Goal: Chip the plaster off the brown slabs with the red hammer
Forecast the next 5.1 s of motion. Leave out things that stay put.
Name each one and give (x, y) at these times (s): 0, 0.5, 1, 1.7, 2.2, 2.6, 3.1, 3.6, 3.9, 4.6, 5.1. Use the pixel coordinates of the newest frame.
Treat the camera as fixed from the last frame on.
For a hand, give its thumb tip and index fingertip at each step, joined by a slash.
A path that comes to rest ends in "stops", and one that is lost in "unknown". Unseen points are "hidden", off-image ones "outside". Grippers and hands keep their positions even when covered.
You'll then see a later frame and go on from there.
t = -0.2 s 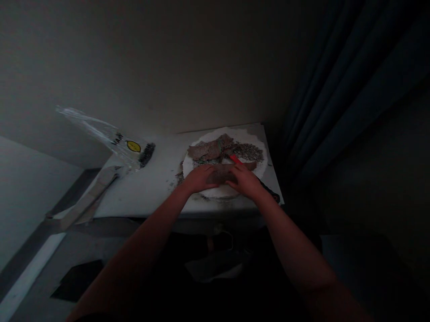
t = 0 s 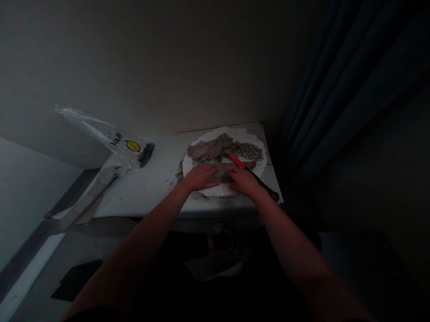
left hand: (219, 185)/(218, 170) (216, 184)/(221, 174) (216, 184)/(221, 174) (222, 183)/(224, 173) (220, 183)/(223, 173) (219, 183)/(223, 173) (219, 182)/(224, 172) (222, 184)/(224, 173) (225, 177)/(224, 172) (228, 180)/(230, 175) (229, 179)/(229, 177)
right hand: (231, 184)/(227, 176) (230, 180)/(227, 176) (230, 179)/(227, 176) (229, 182)/(227, 176) (228, 179)/(226, 175) (228, 178)/(226, 175) (229, 178)/(226, 174) (227, 178)/(225, 173) (229, 176)/(226, 171) (231, 178)/(227, 167) (232, 178)/(228, 167)

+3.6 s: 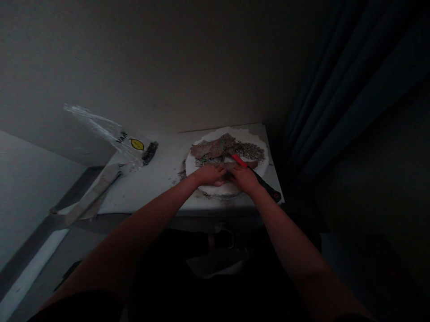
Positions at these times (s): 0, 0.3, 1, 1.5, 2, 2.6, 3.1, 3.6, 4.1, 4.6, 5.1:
left hand: (224, 182)/(225, 172) (227, 176)/(226, 172) (230, 179)/(231, 174) stops

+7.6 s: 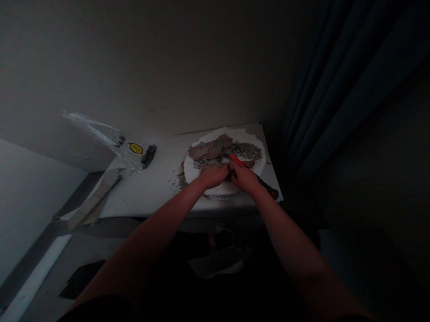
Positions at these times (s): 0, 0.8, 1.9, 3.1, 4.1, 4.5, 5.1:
left hand: (223, 175)/(228, 171) (227, 177)/(228, 174) (225, 176)/(227, 173) (226, 176)/(229, 171) (224, 175)/(229, 171) (224, 174)/(226, 173) (171, 159)/(171, 160)

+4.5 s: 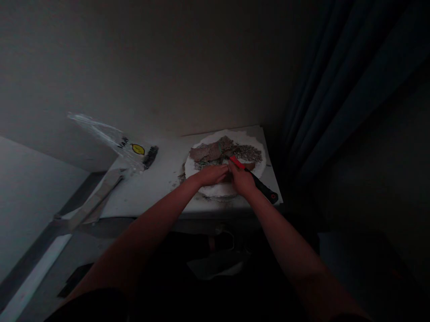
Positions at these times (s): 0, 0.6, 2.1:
left hand: (224, 176)/(226, 175) (173, 161)/(173, 162) (227, 180)/(224, 180)
right hand: (233, 176)/(229, 161) (235, 178)/(231, 160) (232, 180)/(229, 177)

